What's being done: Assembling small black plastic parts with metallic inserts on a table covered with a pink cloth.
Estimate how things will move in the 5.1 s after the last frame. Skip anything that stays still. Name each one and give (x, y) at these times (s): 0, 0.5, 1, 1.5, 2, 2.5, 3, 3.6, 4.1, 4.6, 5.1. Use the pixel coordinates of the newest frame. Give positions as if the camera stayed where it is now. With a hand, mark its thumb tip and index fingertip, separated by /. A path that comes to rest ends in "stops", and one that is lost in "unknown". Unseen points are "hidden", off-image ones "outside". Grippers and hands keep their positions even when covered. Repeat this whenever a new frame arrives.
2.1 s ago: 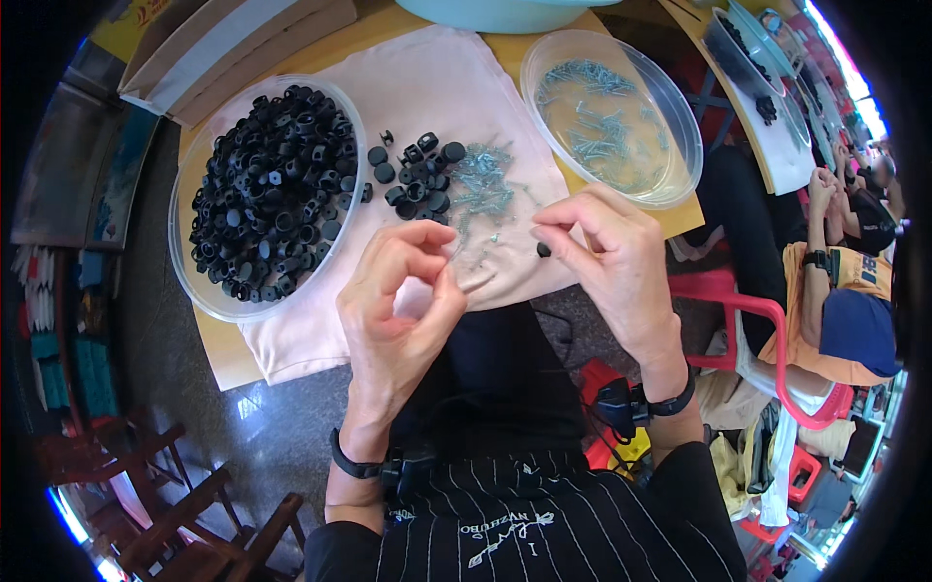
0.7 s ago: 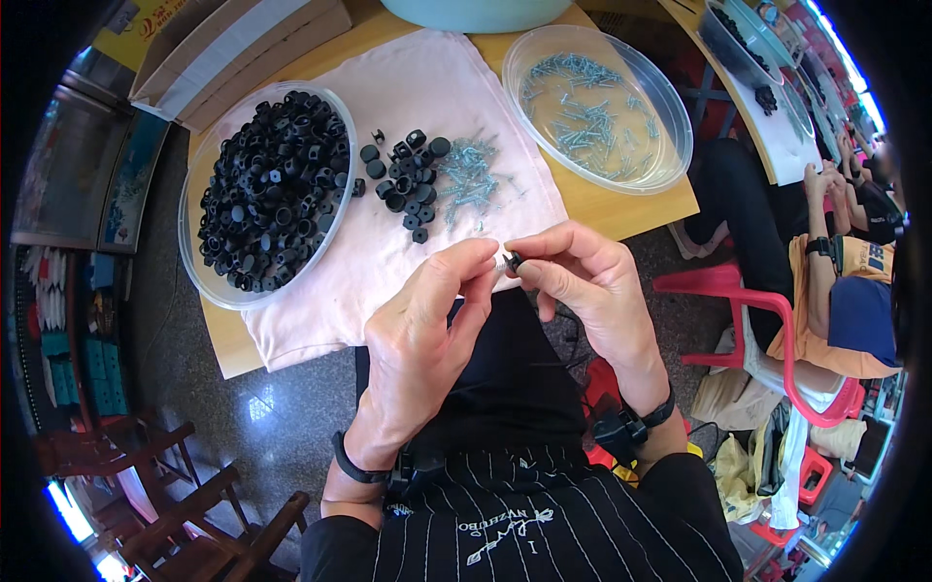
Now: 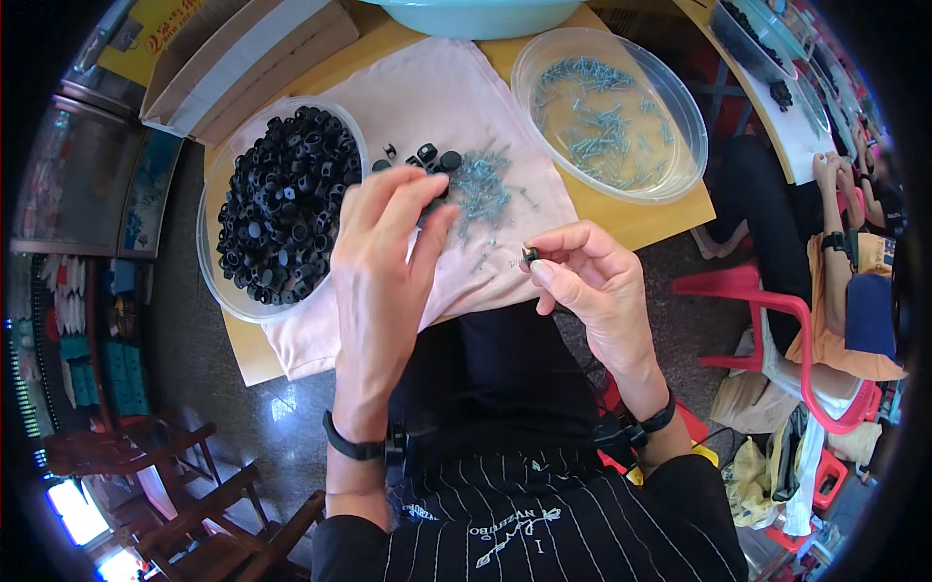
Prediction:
small black plastic plunger: (530, 256) (546, 267) (517, 247) (536, 237) (511, 254) (500, 261) (499, 266) (514, 256) (502, 263) (513, 263) (510, 264)
small metal spring: (521, 260) (530, 274) (506, 246) (529, 245) (497, 258) hidden hidden hidden hidden hidden hidden
black plastic cap housing: hidden hidden (466, 249) (483, 260) (481, 258) (488, 263) (488, 268) (505, 270) (492, 265) (504, 271) (503, 271)
left hand: (442, 214)/(440, 184) (437, 181)/(437, 155) (463, 273)/(445, 225) (477, 281)/(466, 241) (473, 281)/(463, 241) (480, 284)/(468, 247) (478, 285)/(472, 256) (491, 289)/(490, 270) (479, 287)/(477, 258) (488, 291)/(489, 268) (491, 293)/(487, 274)
right hand: (543, 273)/(533, 247) (556, 280)/(546, 258) (532, 268)/(514, 239) (558, 246)/(534, 219) (527, 270)/(522, 237) (519, 272)/(516, 244) (520, 285)/(512, 254) (528, 269)/(516, 242) (527, 269)/(515, 248) (530, 276)/(519, 251) (516, 290)/(516, 252)

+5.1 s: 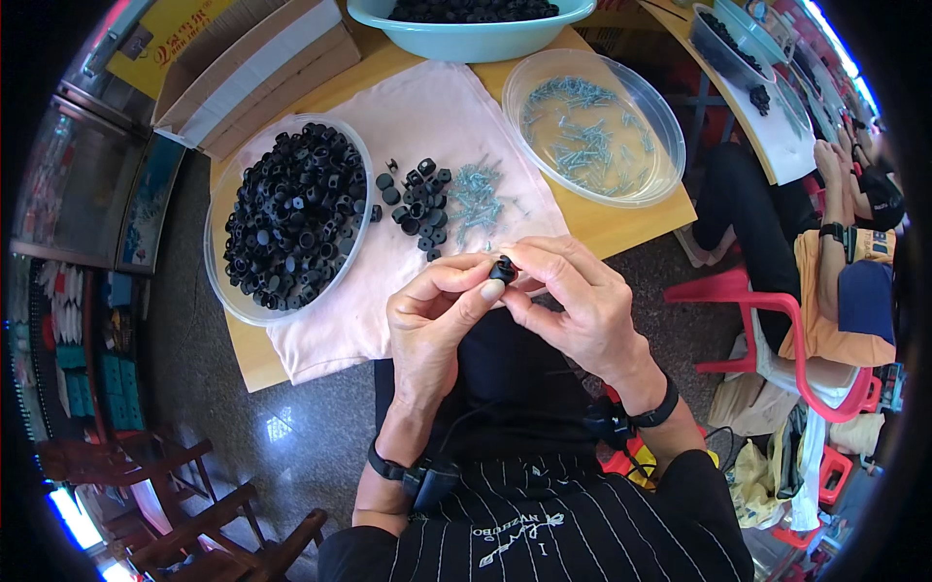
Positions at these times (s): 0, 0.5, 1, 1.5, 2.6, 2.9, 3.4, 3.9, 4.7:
left hand: (490, 292)/(486, 275) (494, 301)/(487, 285) (487, 302)/(482, 288) (487, 295)/(486, 280) (488, 288)/(452, 242) (480, 285)/(466, 254) (462, 275)/(472, 253) (471, 276)/(482, 264) (472, 278)/(497, 264)
right hand: (513, 291)/(513, 253) (511, 295)/(512, 270) (510, 297)/(510, 274) (514, 289)/(516, 268) (506, 268)/(500, 258) (502, 271)/(504, 254) (493, 288)/(498, 253) (499, 289)/(502, 257) (500, 284)/(504, 253)

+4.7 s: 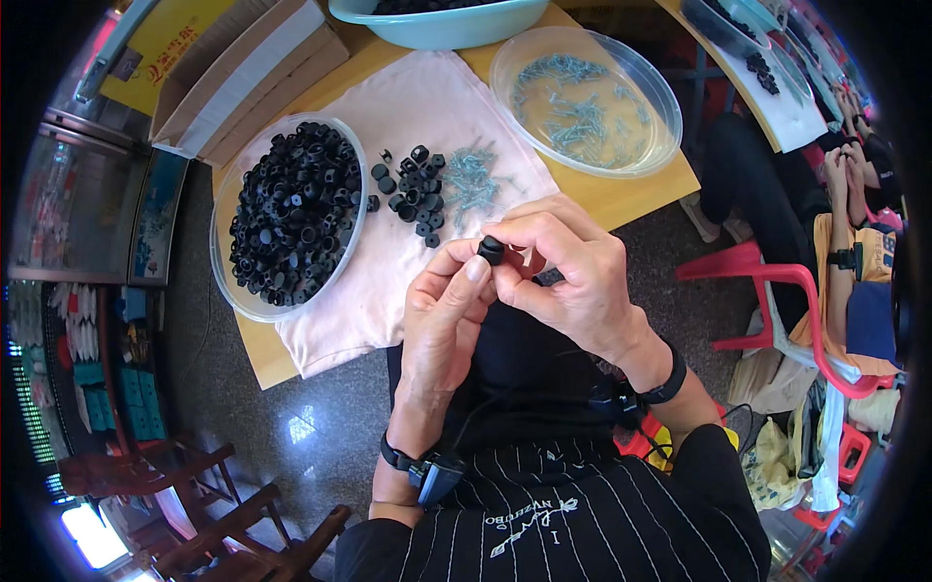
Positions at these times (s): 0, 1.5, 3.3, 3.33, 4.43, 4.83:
small black plastic plunger: hidden hidden (486, 245) (485, 244) (523, 225) (539, 231)
small metal spring: hidden hidden (467, 251) (467, 251) (511, 231) (527, 237)
left hand: (470, 261)/(495, 245) (482, 265)/(474, 256) (460, 265)/(447, 252) (461, 266)/(448, 253) (438, 199)/(429, 171) (414, 157)/(406, 157)
right hand: (499, 264)/(499, 233) (463, 87)/(463, 72) (507, 250)/(488, 226) (508, 250)/(487, 227) (537, 236)/(523, 211) (554, 244)/(539, 217)

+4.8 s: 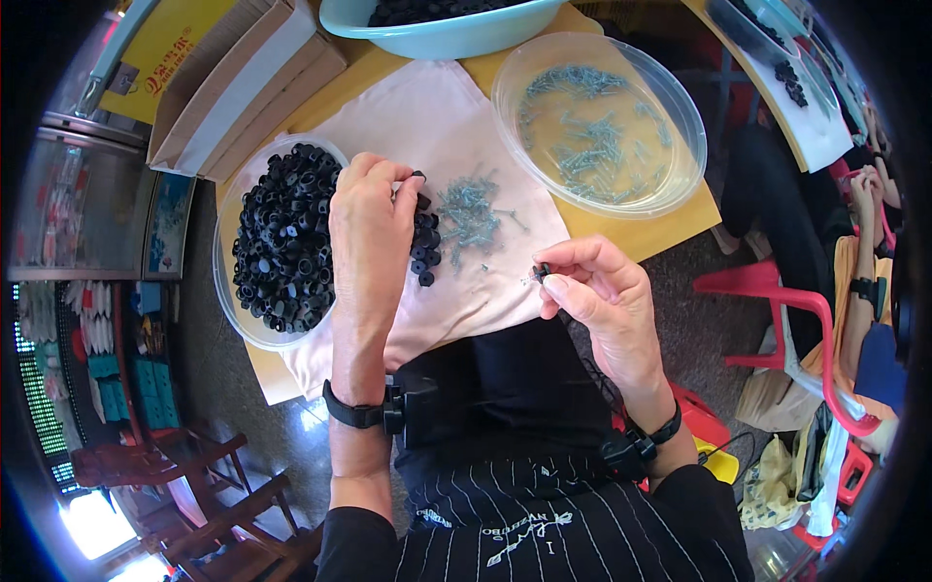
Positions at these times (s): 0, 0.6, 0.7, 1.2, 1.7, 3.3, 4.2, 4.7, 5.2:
small black plastic plunger: (542, 272) (477, 312) (472, 315) (481, 286) (457, 286) (465, 286) (467, 286) (471, 282) (470, 276)
small metal spring: (529, 278) (465, 305) (462, 309) (468, 292) (446, 291) hidden hidden hidden hidden
black plastic cap housing: (417, 178) (459, 276) (456, 279) (444, 287) (439, 290) (460, 289) (462, 290) stops
left hand: (416, 182)/(408, 180) (442, 291)/(440, 263) (441, 297)/(436, 268) (441, 306)/(431, 270) (425, 306)/(427, 272) (452, 305)/(449, 272) (455, 307)/(451, 277) (461, 305)/(456, 275) (464, 302)/(451, 275)
right hand: (556, 288)/(543, 256) (492, 324)/(483, 302) (487, 329)/(479, 308) (495, 305)/(483, 274) (470, 301)/(466, 275) (486, 305)/(476, 275) (489, 303)/(477, 271) (490, 295)/(482, 267) (485, 290)/(476, 260)

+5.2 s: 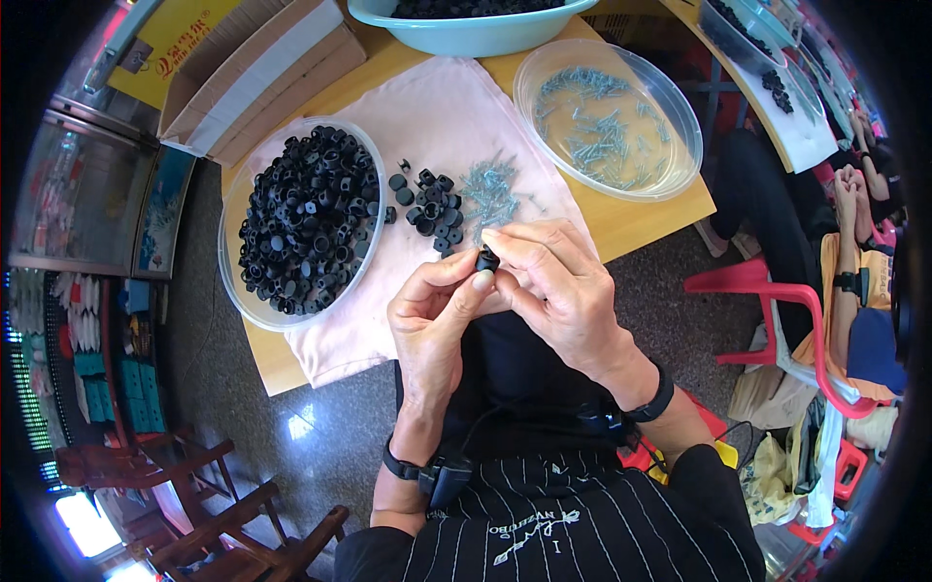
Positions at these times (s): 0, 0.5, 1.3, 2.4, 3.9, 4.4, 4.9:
small black plastic plunger: (489, 256) (489, 259) (490, 252) (496, 255) (489, 261) (483, 266) (527, 37)
black plastic cap housing: (485, 263) (485, 265) (479, 259) (485, 261) (482, 269) (478, 269) (519, 38)
left hand: (482, 283)/(469, 255) (480, 282)/(475, 261) (471, 278)/(468, 249) (474, 279)/(470, 246) (479, 288)/(471, 265) (477, 287)/(468, 269) (442, 267)/(437, 249)
right hand: (504, 271)/(499, 237) (501, 272)/(494, 245) (510, 263)/(500, 240) (510, 268)/(502, 244) (503, 279)/(498, 247) (499, 278)/(492, 251) (531, 58)/(536, 36)

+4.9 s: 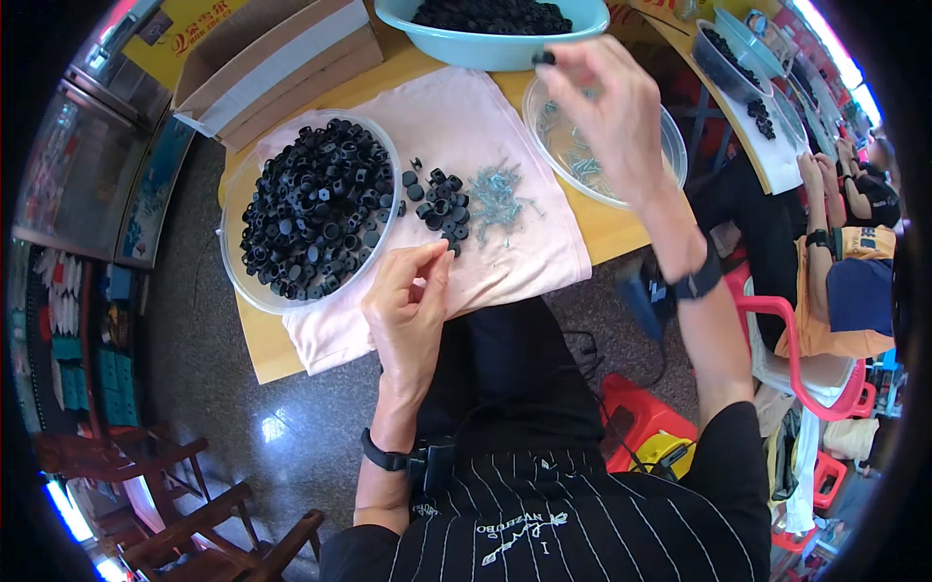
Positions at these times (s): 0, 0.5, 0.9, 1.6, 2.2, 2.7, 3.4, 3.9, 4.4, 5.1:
small black plastic plunger: (548, 58) (553, 25) hidden hidden hidden hidden hidden hidden hidden hidden
black plastic cap housing: (540, 58) (547, 26) hidden hidden hidden hidden hidden hidden hidden hidden
small black plastic plunger: (454, 247) (454, 247) (455, 248) (540, 251) (556, 244) (554, 255) (526, 267) (537, 260) stops
small metal spring: hidden hidden hidden hidden (512, 252) (538, 269) (520, 274) stops
left hand: (447, 261)/(444, 245) (464, 263)/(446, 250) (461, 268)/(445, 249) (500, 286)/(496, 257) (504, 265)/(504, 248) (528, 277)/(529, 258) (510, 290)/(510, 270) (523, 281)/(524, 252) (457, 201)/(451, 185) (453, 234)/(447, 207)
right hand: (549, 77)/(555, 58) (519, 32)/(531, 15) (524, 199)/(516, 180) (551, 268)/(542, 251) (564, 269)/(557, 248) (576, 262)/(549, 252) (545, 277)/(530, 260) (552, 274)/(537, 260) (549, 272)/(536, 259) (542, 272)/(531, 257)

